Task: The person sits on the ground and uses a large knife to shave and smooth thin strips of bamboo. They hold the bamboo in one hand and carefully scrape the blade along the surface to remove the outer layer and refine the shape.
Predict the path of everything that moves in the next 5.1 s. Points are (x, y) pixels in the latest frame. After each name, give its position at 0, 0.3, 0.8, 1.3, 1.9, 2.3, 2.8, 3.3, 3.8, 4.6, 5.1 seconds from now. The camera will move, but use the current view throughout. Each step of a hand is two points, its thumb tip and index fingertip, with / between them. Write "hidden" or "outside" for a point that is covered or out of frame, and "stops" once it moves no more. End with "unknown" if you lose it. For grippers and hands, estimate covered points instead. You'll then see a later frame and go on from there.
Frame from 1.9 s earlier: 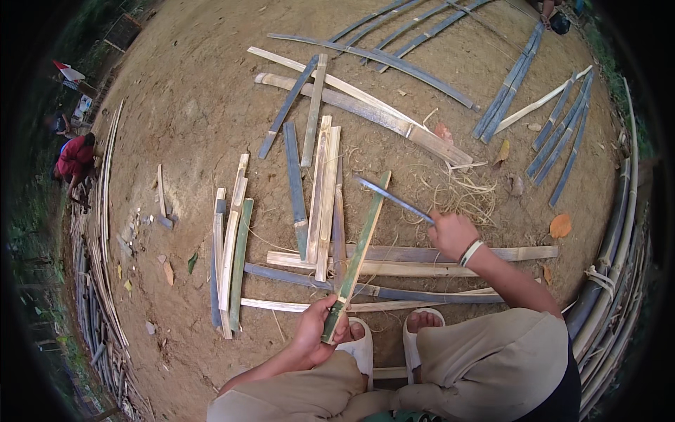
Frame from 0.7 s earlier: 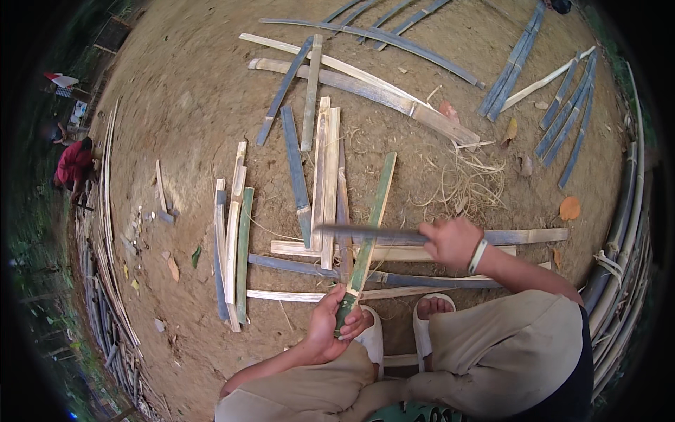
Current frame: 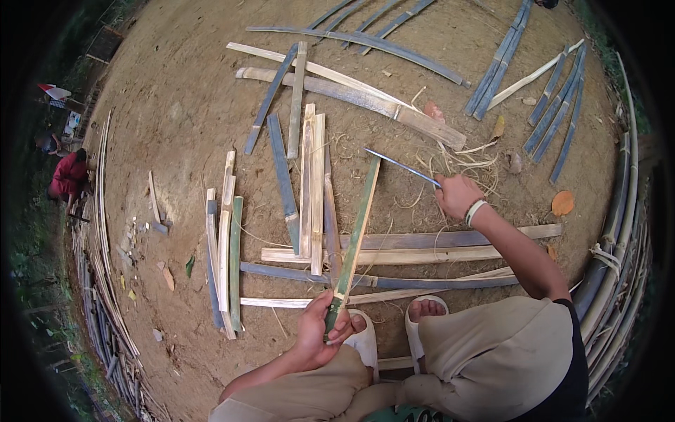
large machete knife: (413, 172) (386, 216) (346, 269) (338, 305) (330, 295) (334, 281) (345, 255) (334, 294) (329, 303) (337, 273) (367, 204)
left hand: (326, 292)/(339, 299) (327, 290)/(345, 317) (337, 291)/(347, 311) (333, 292)/(346, 311) (325, 289)/(346, 311) (328, 294)/(363, 306) (354, 320)/(359, 318) (360, 320)/(361, 316) (378, 320)/(376, 313) (377, 321)/(373, 308) (371, 326)/(366, 312)
right hand: (438, 196)/(439, 189) (423, 246)/(426, 234) (395, 283)/(396, 269) (387, 304)/(384, 290) (388, 302)/(389, 288) (391, 288)/(392, 275) (394, 277)/(396, 263) (390, 299)/(389, 283) (395, 295)/(396, 278) (400, 269)/(398, 256) (402, 216)/(399, 205)

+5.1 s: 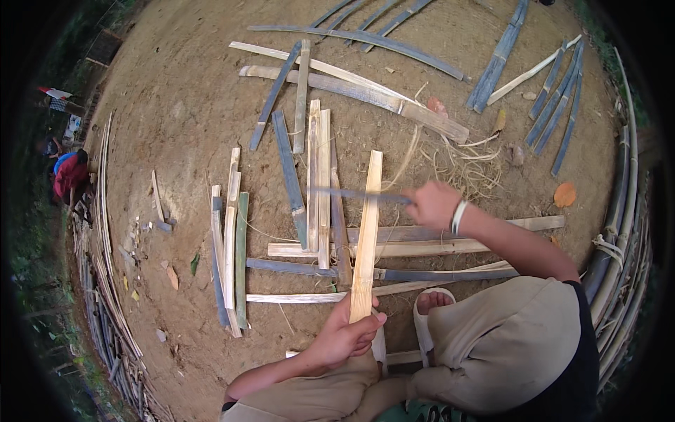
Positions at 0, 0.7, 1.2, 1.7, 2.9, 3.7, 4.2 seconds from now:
large machete knife: (374, 196) (377, 194) (401, 169) (407, 161) (347, 280) (359, 240) (378, 194)
bamboo strip with green skin and pale inner face: (368, 236) (356, 232) (357, 227) (356, 234) (369, 237) (373, 238) (366, 236)
left hand: (382, 316)/(377, 302) (361, 314)/(358, 305) (353, 303)/(354, 306) (348, 300)/(355, 303) (369, 295)/(385, 297) (372, 296)/(388, 294) (364, 296)/(379, 295)
right hand: (409, 208)/(406, 197) (415, 214)/(416, 203) (427, 193)/(430, 186) (434, 184)/(435, 177) (409, 276)/(411, 263) (411, 256)/(413, 243) (418, 209)/(418, 203)

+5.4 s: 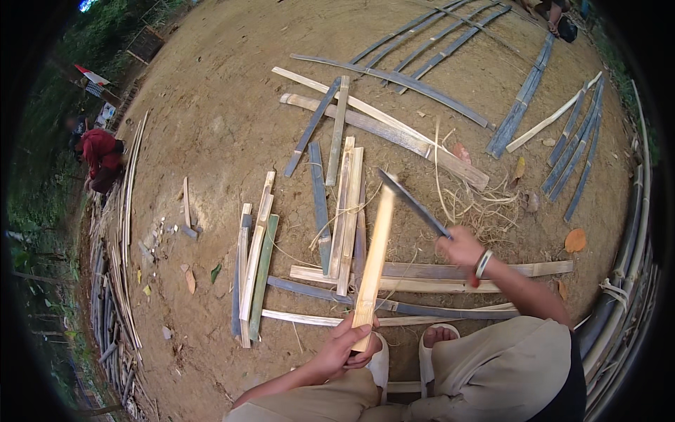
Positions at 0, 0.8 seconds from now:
large machete knife: (421, 211) (378, 253)
bamboo strip with green skin and pale inner face: (376, 260) (343, 275)
left hand: (365, 324)/(375, 322) (224, 248)/(252, 231)
right hand: (434, 241)/(439, 250) (415, 303)/(408, 286)

